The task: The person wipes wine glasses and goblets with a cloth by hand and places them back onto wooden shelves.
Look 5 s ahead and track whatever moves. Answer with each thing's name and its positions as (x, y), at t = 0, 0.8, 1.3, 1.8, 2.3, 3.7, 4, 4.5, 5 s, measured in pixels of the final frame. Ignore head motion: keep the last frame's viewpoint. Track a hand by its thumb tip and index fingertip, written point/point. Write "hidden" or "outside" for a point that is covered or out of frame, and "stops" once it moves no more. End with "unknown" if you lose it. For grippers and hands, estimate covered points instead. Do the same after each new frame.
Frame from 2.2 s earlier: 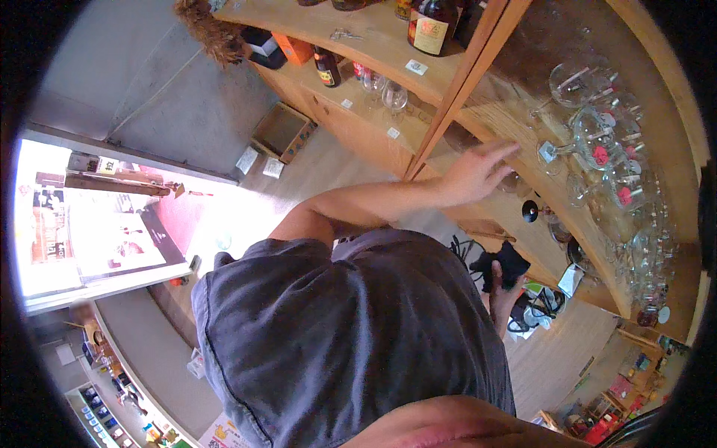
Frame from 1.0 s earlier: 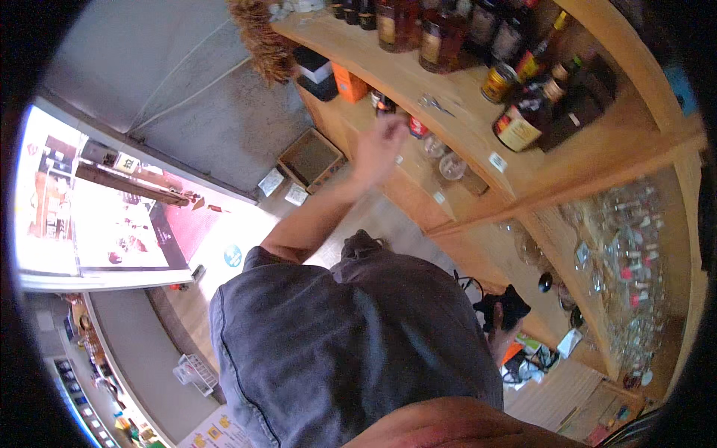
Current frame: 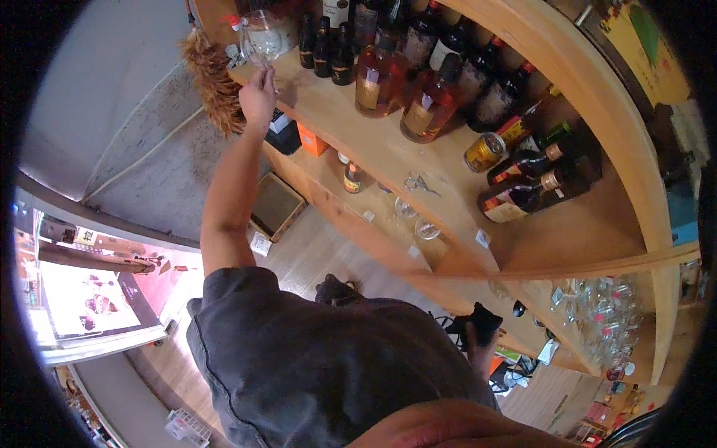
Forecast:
dark cloth: (477, 324) (504, 358) (517, 375) (514, 377) (515, 377) (510, 384) (511, 381) (508, 383) (504, 385)
clear wine glass: (263, 40) (533, 327) (590, 299) (587, 251) (575, 224) (581, 237) (592, 255) stops
clear wine glass: hidden (593, 257) (593, 257) (593, 257) (593, 257) (593, 257) (588, 248) (590, 240) (598, 263)
left hand: (275, 71)/(273, 69) (492, 337)/(486, 333) (547, 303)/(540, 302) (554, 257)/(543, 249) (544, 228)/(535, 224) (537, 236)/(535, 221) (547, 264)/(548, 244) (548, 252)/(548, 242) (534, 306)/(541, 292)
right hand: (469, 324)/(480, 311) (495, 362)/(503, 349) (510, 377)/(518, 368) (506, 378)/(515, 370) (506, 377)/(515, 369) (504, 384)/(513, 374) (502, 382)/(510, 375) stops

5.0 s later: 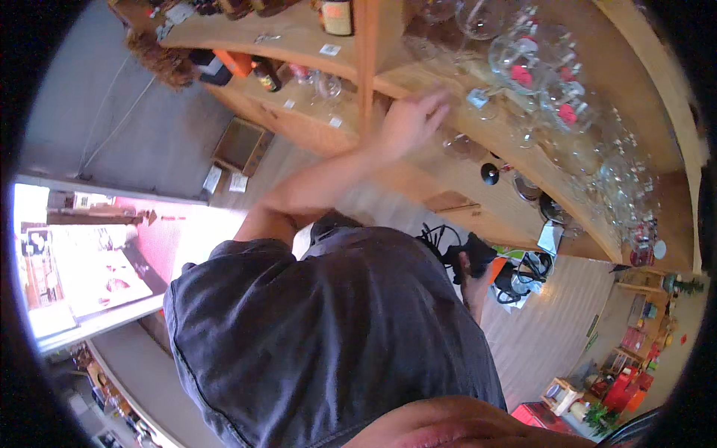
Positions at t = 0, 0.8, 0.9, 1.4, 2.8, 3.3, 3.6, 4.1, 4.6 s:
dark cloth: (473, 254) (451, 258) (435, 282) (435, 298) (509, 269) (506, 267) (504, 269) (503, 264) (484, 237)
clear wine glass: (327, 86) (327, 86) (334, 90) (328, 102) (432, 26) (421, 16) stops
left hand: (445, 112)/(447, 94) (338, 121)/(331, 112) (346, 118)/(342, 111) (337, 117)/(337, 116) (422, 59)/(414, 53) (418, 48)/(408, 47) (415, 47)/(401, 42) (372, 147)/(364, 123) (310, 100)/(292, 87)
right hand: (464, 254)/(474, 243) (446, 251)/(456, 249) (434, 272)/(445, 272) (433, 292)/(443, 295) (504, 267)/(517, 260) (502, 266)/(514, 260) (500, 266)/(511, 260) (499, 260)/(511, 256) (477, 234)/(491, 231)

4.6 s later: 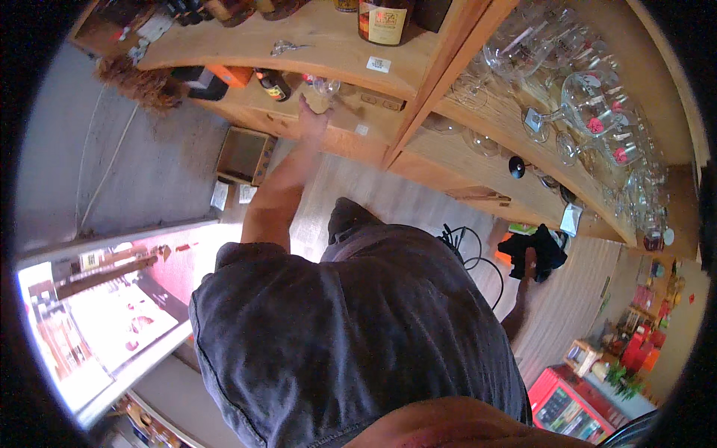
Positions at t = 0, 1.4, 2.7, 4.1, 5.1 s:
dark cloth: (533, 252) (548, 305) (544, 319) (540, 312) (539, 312)
clear wine glass: (323, 87) (534, 76) (520, 54) (527, 60) (556, 78)
left hand: (332, 107)/(308, 93) (553, 113)/(514, 61) (499, 98)/(484, 81) (490, 92)/(487, 86) (486, 152)/(489, 126)
right hand: (529, 252)/(538, 245) (544, 302)/(552, 295) (543, 315)/(547, 313) (538, 309)/(544, 305) (536, 310)/(542, 305)

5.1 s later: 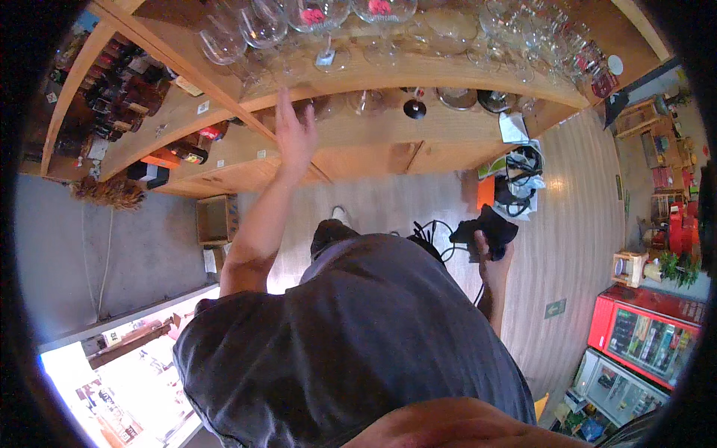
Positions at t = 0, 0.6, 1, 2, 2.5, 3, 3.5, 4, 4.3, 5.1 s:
dark cloth: (485, 232) (474, 231) (453, 269) (535, 252) (558, 222) (555, 213) (540, 149) (557, 158) (538, 178) (562, 172)
wide ribbed glass goblet: (448, 28) (448, 28) (448, 28) (448, 28) (448, 28) (431, 27) (507, 123) (550, 165) (545, 176) (552, 159)
left hand: (309, 111)/(293, 91) (325, 217)/(319, 203) (348, 201)/(349, 188) (430, 191)/(428, 175) (406, 40)/(393, 15) (392, 29)/(391, 35) (438, 126)/(457, 135) (477, 139)/(485, 143) (490, 142)/(494, 161) (496, 146)/(502, 158)
right hand: (478, 231)/(486, 222) (464, 230)/(470, 224) (440, 266)/(450, 259) (530, 252)/(536, 243) (551, 226)/(554, 213) (550, 215)/(553, 202) (530, 170)/(550, 129) (566, 135)/(542, 126) (558, 148)/(533, 139) (564, 175)/(563, 154)

